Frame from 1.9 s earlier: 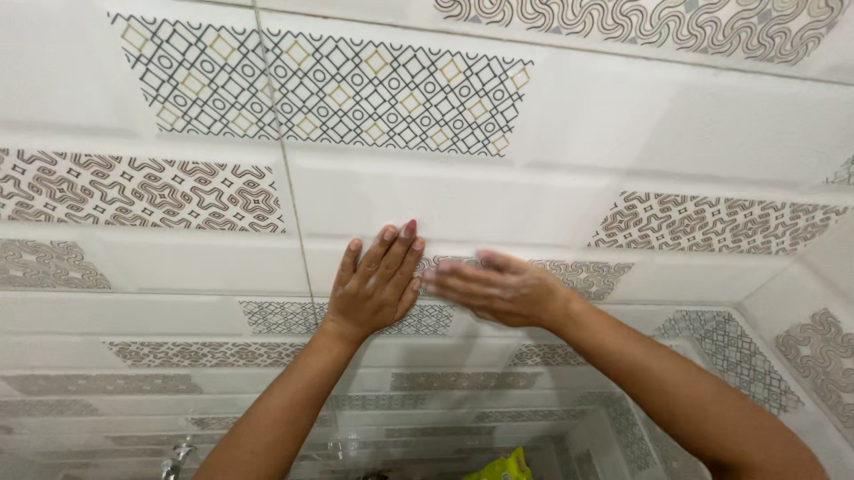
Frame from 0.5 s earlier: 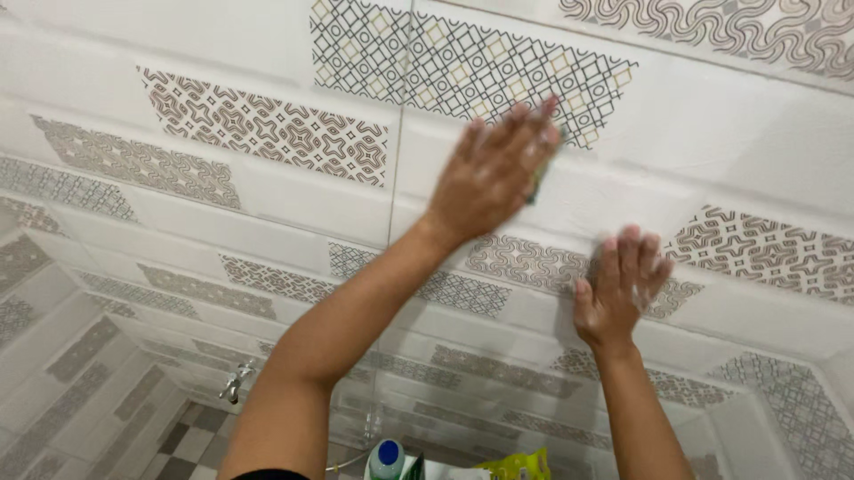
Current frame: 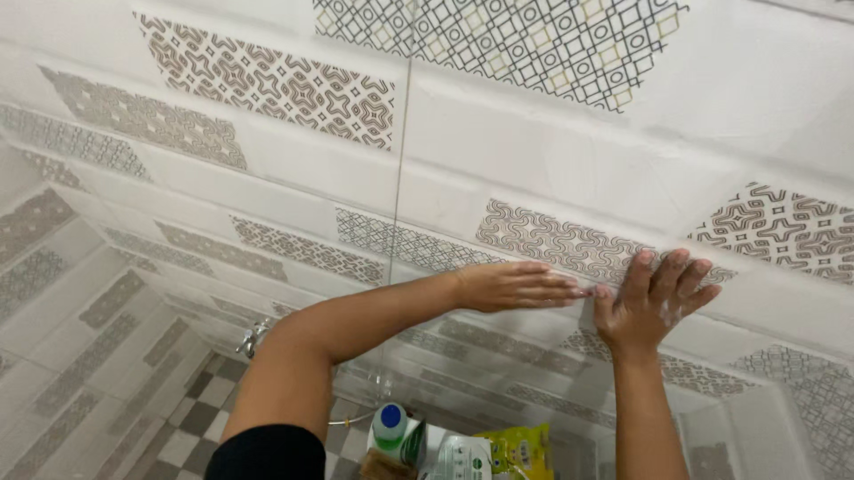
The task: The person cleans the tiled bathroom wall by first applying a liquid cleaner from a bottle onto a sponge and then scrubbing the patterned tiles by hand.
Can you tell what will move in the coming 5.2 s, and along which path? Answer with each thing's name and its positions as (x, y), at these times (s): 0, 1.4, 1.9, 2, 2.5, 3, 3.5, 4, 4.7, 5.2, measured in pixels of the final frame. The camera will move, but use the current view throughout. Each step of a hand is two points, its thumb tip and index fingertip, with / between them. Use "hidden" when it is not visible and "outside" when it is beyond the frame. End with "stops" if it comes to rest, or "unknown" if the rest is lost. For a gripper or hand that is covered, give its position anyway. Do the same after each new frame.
green and yellow sponge: hidden hidden hidden hidden (556, 291) (678, 236) (669, 233) (475, 253) (538, 179) (646, 230)
right hand: (604, 283)/(650, 255) (558, 427)/(544, 420) (548, 423)/(537, 413) (547, 420)/(537, 410) (547, 417)/(538, 406) (541, 418)/(534, 407) (546, 414)/(538, 404) (545, 410)/(539, 399) stops

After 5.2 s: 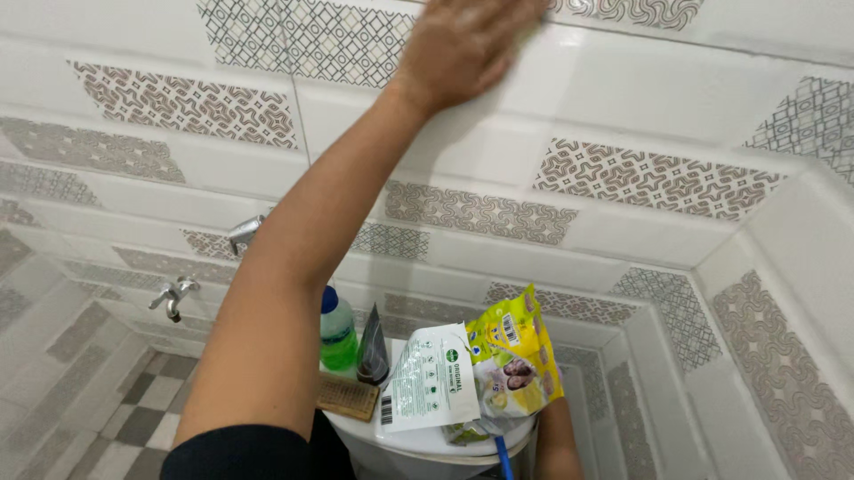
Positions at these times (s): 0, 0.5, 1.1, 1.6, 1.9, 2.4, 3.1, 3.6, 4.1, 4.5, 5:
green and yellow sponge: (536, 20) (331, 22) (547, 8) (544, 202) (624, 260) (540, 438) (663, 440) (662, 325) (833, 166) (804, 91) (758, 153)
left hand: (508, 54)/(536, 15) (333, 56)/(335, 7) (516, 42)/(515, 10) (565, 188)/(567, 181) (637, 244)/(646, 229) (548, 388)/(559, 369) (672, 452)/(718, 420) (591, 306)/(641, 259) (465, 141)/(498, 112) (448, 148)/(479, 121) (449, 165)/(482, 135)
right hand: (507, 319)/(500, 313) (505, 324)/(499, 318) (510, 342)/(505, 335) (590, 458)/(587, 448) outside outside outside/(615, 440) (695, 313)/(681, 281) (785, 165)/(842, 144) (756, 111)/(817, 66) (729, 169)/(770, 128)

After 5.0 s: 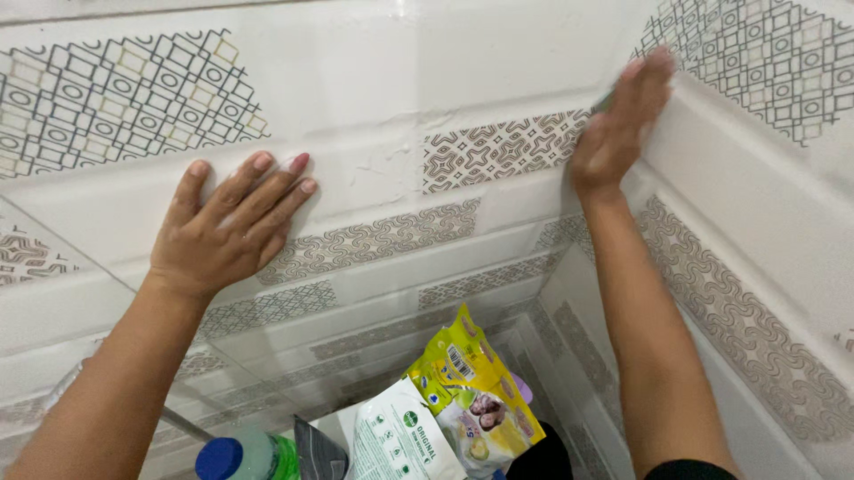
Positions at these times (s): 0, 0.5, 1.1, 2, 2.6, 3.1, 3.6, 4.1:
green and yellow sponge: (604, 103) (583, 151) (563, 197) (553, 214) (546, 236) (552, 234) (548, 368) (549, 457)
left hand: (286, 219)/(311, 171) (284, 220)/(309, 171) (283, 217)/(305, 172) (278, 211)/(302, 165) (278, 221)/(299, 180) (277, 223)/(297, 183) (263, 254)/(276, 218) outside/(405, 472)
right hand: (582, 124)/(610, 75) (570, 147)/(599, 108) (558, 198)/(589, 167) (556, 220)/(570, 195) (559, 226)/(575, 201) (568, 223)/(569, 207) (572, 359)/(559, 361) (564, 429)/(552, 440)

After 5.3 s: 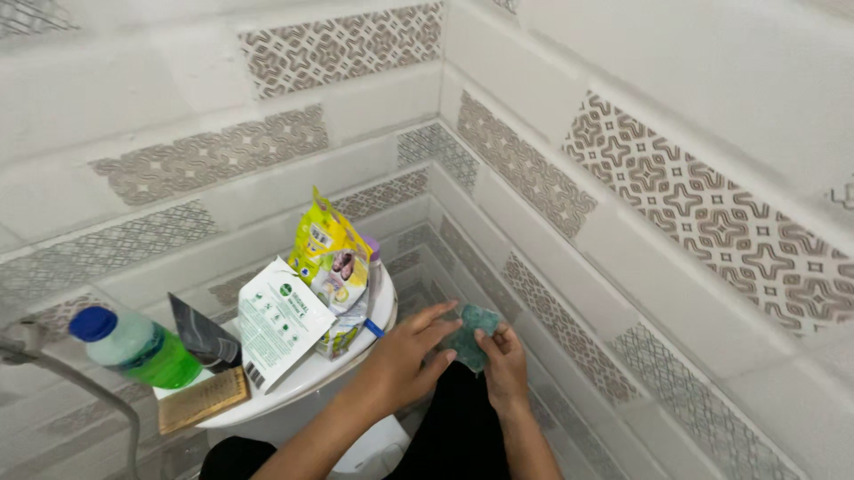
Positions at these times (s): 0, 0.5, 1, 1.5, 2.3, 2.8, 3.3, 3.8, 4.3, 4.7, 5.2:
green and yellow sponge: (471, 336) (461, 225) outside outside (263, 7) outside (419, 0) (405, 88) (394, 23) outside hidden
left hand: (449, 355)/(456, 320) (184, 100)/(190, 75) (123, 69)/(145, 15) (106, 85)/(121, 39) (110, 81)/(124, 30) (102, 108)/(114, 60) (91, 147)/(93, 101) (93, 137)/(98, 94) (99, 118)/(109, 66) (103, 123)/(114, 72) (101, 116)/(109, 64)
right hand: (479, 332)/(481, 324) (473, 213)/(467, 200) outside outside (281, 16)/outside outside (417, 9)/outside (405, 87)/(417, 49) (266, 130)/(231, 112) outside (369, 99)/(355, 73)

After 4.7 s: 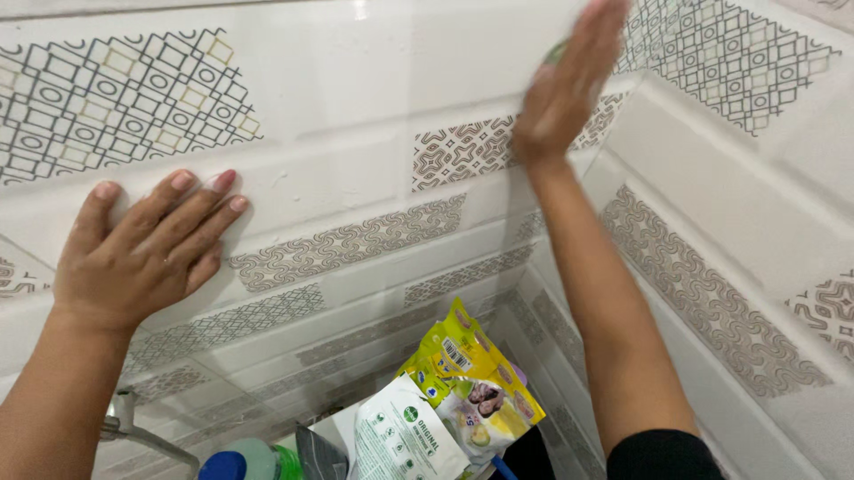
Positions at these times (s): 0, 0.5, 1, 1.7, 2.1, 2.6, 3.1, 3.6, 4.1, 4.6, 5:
green and yellow sponge: (556, 53) hidden hidden hidden hidden (265, 179) (270, 228) (224, 242) (164, 261) (112, 29) (106, 78)
left hand: (222, 249)/(239, 195) (220, 238)/(233, 183) (212, 242)/(226, 186) (197, 243)/(212, 189) (187, 242)/(173, 184) (190, 241)/(167, 178) (279, 195)/(280, 135) (233, 339)/(261, 301) (193, 271)/(168, 246) (133, 53)/outside (378, 211)/(417, 193)
right hand: (544, 75)/(571, 28) (494, 188)/(488, 168) (477, 175)/(466, 163) (412, 191)/(381, 180) (329, 237)/(285, 231) (283, 183)/(265, 104) (383, 182)/(380, 120) (391, 195)/(385, 123) (386, 208)/(383, 132) (423, 225)/(425, 158) (487, 256)/(489, 191)

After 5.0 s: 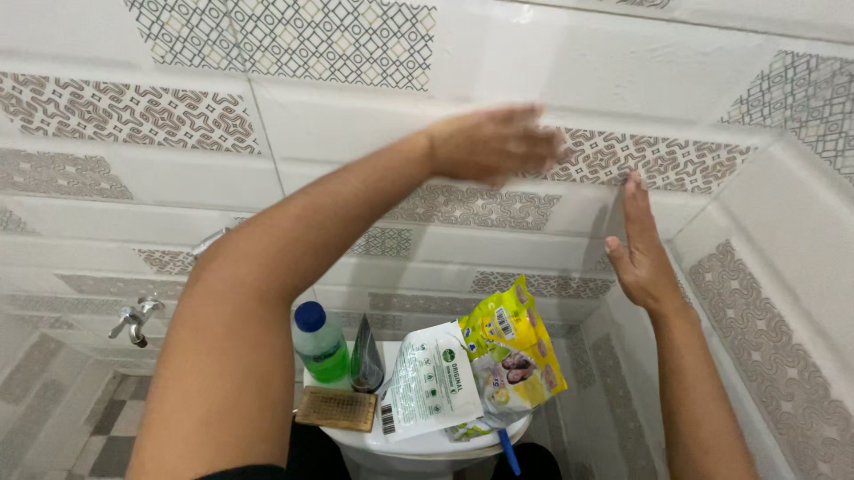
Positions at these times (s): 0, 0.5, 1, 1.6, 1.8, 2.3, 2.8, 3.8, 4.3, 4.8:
green and yellow sponge: (397, 7) (375, 42) (355, 74) (348, 11) (497, 174) (667, 81) hidden hidden hidden hidden
left hand: (520, 174)/(563, 162) (500, 233)/(548, 219) (369, 83)/(356, 24) (361, 24)/outside (506, 178)/(535, 141) (652, 102)/(665, 54) (591, 230)/(611, 237) (610, 182)/(624, 136) (372, 186)/(407, 161) (362, 182)/(383, 159)
right hand: (609, 237)/(630, 181) (608, 298)/(641, 248) (600, 310)/(636, 268) (569, 282)/(600, 240) (572, 286)/(603, 244) (655, 386)/(693, 351) outside/(705, 449) (587, 204)/(634, 137) (559, 190)/(558, 161) (560, 258)/(567, 235)

